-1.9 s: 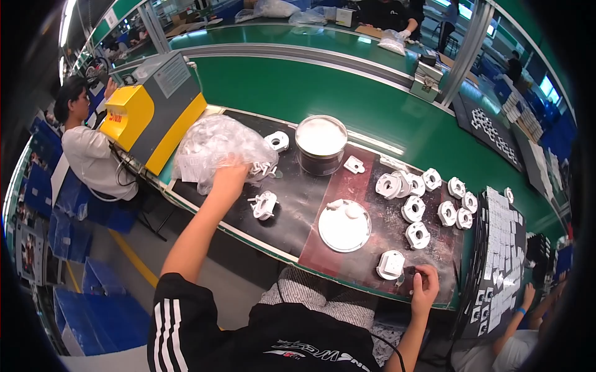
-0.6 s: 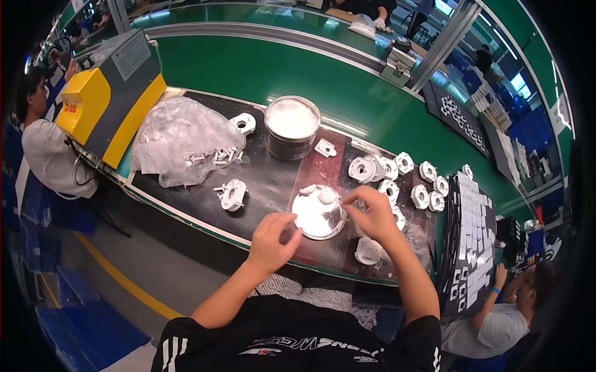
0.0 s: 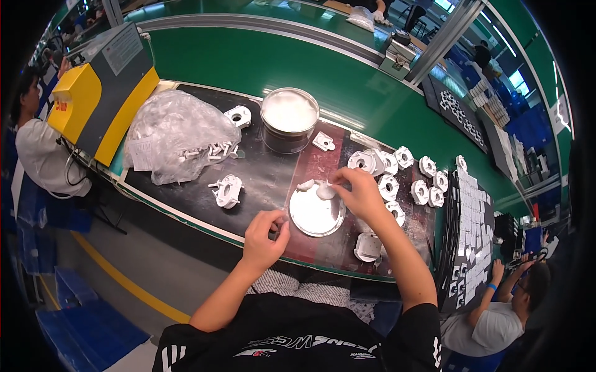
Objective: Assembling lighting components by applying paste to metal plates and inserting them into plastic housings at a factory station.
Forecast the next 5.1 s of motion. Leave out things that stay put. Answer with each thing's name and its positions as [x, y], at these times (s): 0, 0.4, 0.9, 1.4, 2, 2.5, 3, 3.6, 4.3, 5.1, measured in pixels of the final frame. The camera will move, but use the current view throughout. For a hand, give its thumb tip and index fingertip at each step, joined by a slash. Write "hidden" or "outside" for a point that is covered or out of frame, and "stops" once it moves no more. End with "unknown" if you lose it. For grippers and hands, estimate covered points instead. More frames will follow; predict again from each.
small white plastic pin: [325, 183] [323, 182] [363, 213] [369, 248] [380, 274] [384, 238] [377, 231] stops
left hand: [285, 225]/[282, 215] [286, 225]/[283, 214] [309, 242]/[313, 233] [359, 255]/[366, 251] [366, 273]/[367, 273] [365, 264]/[366, 226] [361, 260]/[365, 229] stops
right hand: [334, 188]/[336, 181] [333, 186]/[335, 180] [363, 221]/[365, 208] [367, 257]/[370, 242] [389, 272]/[388, 264] [390, 237]/[390, 230] [381, 231]/[384, 225] [381, 228]/[387, 222] [381, 229]/[385, 222] [378, 231]/[377, 225]

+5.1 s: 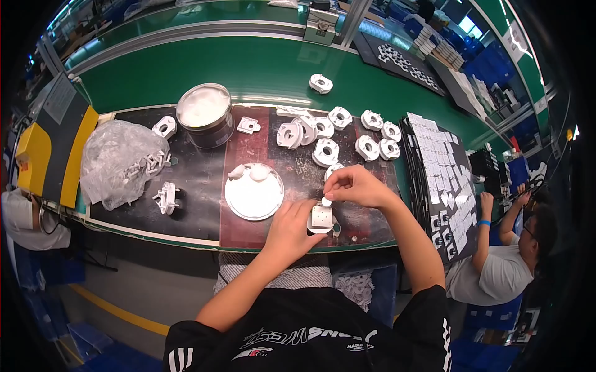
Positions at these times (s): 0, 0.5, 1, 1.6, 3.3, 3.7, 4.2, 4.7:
white plastic housing with metal plate: [320, 219] [320, 219] [320, 219] [329, 220] [163, 79] stops
white plastic housing: [320, 84] [320, 84] [320, 84] [320, 84] [260, 77] [318, 221] [316, 215] [319, 213]
square metal plate: [437, 240] [437, 240] [437, 240] [437, 240] [437, 240] [437, 240] [438, 241] [396, 247]
left hand: [321, 234]/[316, 202] [321, 235]/[316, 202] [320, 236]/[316, 203] [330, 237]/[319, 200] [173, 82]/[163, 68] [312, 250]/[317, 199] [307, 231]/[308, 196] [348, 248]/[348, 247]
right hand: [328, 199]/[327, 194] [325, 203]/[325, 199] [325, 202]/[324, 197] [360, 216]/[356, 216] [274, 85]/[268, 81] [325, 225]/[301, 208] [432, 250]/[443, 245] [395, 255]/[414, 234]

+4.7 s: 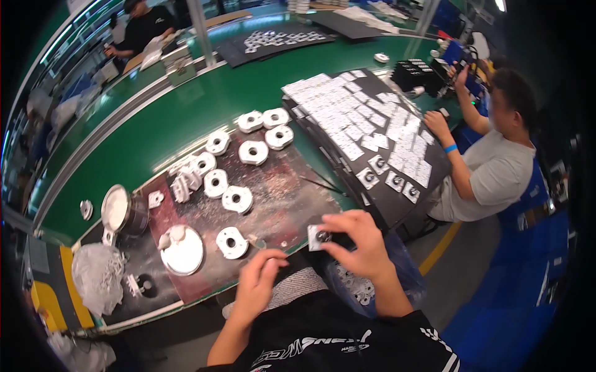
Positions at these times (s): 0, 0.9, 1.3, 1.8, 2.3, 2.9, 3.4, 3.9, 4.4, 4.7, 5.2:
square metal plate: [319, 237] [256, 242] [232, 244] [234, 242] [234, 243] [234, 242] [238, 242] [241, 249] [231, 247] stops
left hand: [273, 261]/[278, 258] [257, 266]/[252, 254] [252, 255]/[223, 226] [251, 254]/[226, 226] [252, 255]/[231, 233] [252, 253]/[230, 229] [256, 252]/[228, 221] [259, 260]/[235, 228] [162, 275]/[151, 267] [125, 277]/[118, 270] [145, 283]/[141, 279]
right hand: [326, 245]/[328, 216] [265, 256]/[259, 226] [252, 245]/[236, 235] [254, 247]/[241, 240] [250, 247]/[239, 241] [253, 248]/[243, 240] [260, 245]/[249, 234] [265, 251]/[256, 236] [257, 249]/[246, 238] [263, 247]/[255, 233] [237, 272]/[228, 261]

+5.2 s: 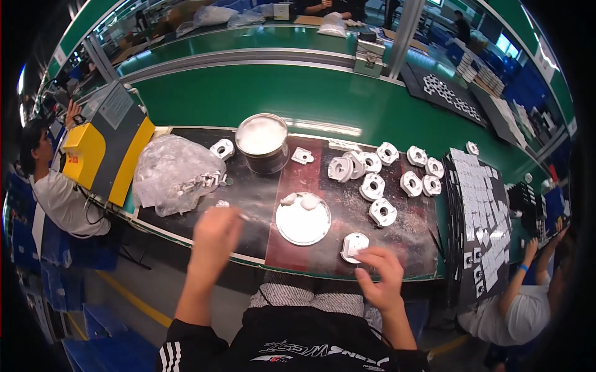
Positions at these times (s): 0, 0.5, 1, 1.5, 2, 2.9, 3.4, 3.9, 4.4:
small white plastic pin: [245, 218] [305, 250] [313, 214] [312, 197] [310, 195] [345, 240] [360, 260] [370, 258] [366, 231]
left hand: [239, 221]/[238, 215] [301, 258]/[301, 248] [283, 240]/[277, 229] [274, 238]/[265, 225] [274, 238]/[266, 224] [321, 256]/[330, 249] [349, 268]/[353, 268] [358, 270]/[352, 255] [356, 264]/[350, 230]
right hand: [353, 272]/[356, 258] [313, 260]/[310, 249] [320, 218]/[319, 210] [320, 203]/[319, 193] [319, 199]/[317, 189] [341, 247]/[353, 241] [372, 255]/[370, 249] [377, 250]/[378, 245] [368, 227]/[373, 224]

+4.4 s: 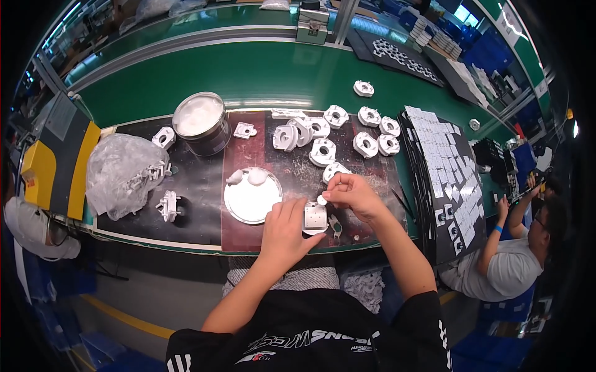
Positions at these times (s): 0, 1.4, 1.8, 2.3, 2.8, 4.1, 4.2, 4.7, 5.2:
white plastic housing: [315, 219] [314, 220] [317, 220] [318, 221] [319, 222] [158, 77] [150, 86] stops
square metal plate: [315, 218] [315, 218] [318, 220] [318, 220] [320, 221] [158, 74] [150, 84] stops
small white plastic pin: [322, 200] [318, 201] [319, 205] [316, 207] [318, 209] [164, 89] [156, 91] [156, 91] hidden
white plastic housing: [363, 88] [363, 88] [363, 88] [363, 88] [363, 88] [363, 88] [363, 88] [266, 51] [371, 145]
left hand: [318, 235]/[305, 200] [316, 234]/[309, 204] [316, 237]/[310, 205] [316, 237]/[310, 204] [318, 238]/[312, 205] [177, 100]/[165, 87] [178, 85]/[167, 70] [250, 100]/[261, 81] [299, 166]/[320, 141]
right hand: [323, 195]/[329, 192] [316, 198]/[321, 192] [318, 203]/[322, 198] [315, 206]/[320, 201] [324, 195]/[326, 193] [339, 234]/[341, 233] [338, 235]/[340, 233] [331, 240]/[335, 240] [329, 239]/[332, 235]

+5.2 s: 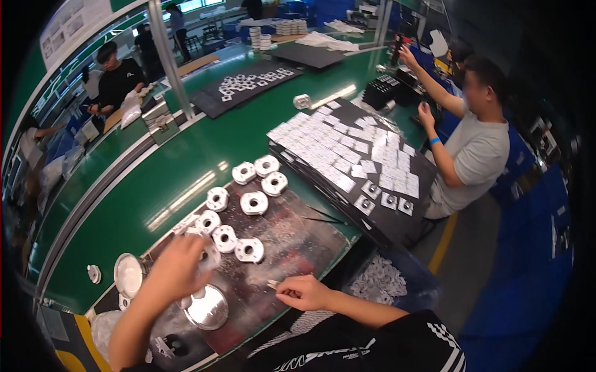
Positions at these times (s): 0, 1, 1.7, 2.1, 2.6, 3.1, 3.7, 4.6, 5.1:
white plastic housing: [207, 258] [268, 298] [272, 294] [270, 299] [268, 303] [268, 300] [267, 301] [267, 282] [261, 278]
square metal plate: [389, 200] [356, 233] [264, 304] [252, 302] [257, 306] [266, 298] [265, 298] [267, 280] [260, 277]
left hand: [209, 272]/[207, 244] [286, 300]/[252, 287] [279, 309]/[258, 293] [263, 308]/[245, 294] [267, 311]/[247, 296] [274, 305]/[261, 286] [273, 308]/[261, 292] [261, 326]/[236, 315] [160, 358]/[151, 354]
right hand: [281, 297]/[281, 293] [362, 238]/[358, 215] [293, 305]/[278, 276] [286, 312]/[264, 281] [280, 310]/[245, 290] [281, 308]/[254, 278] [280, 308]/[256, 280] [282, 296]/[264, 271] [275, 291]/[259, 278]

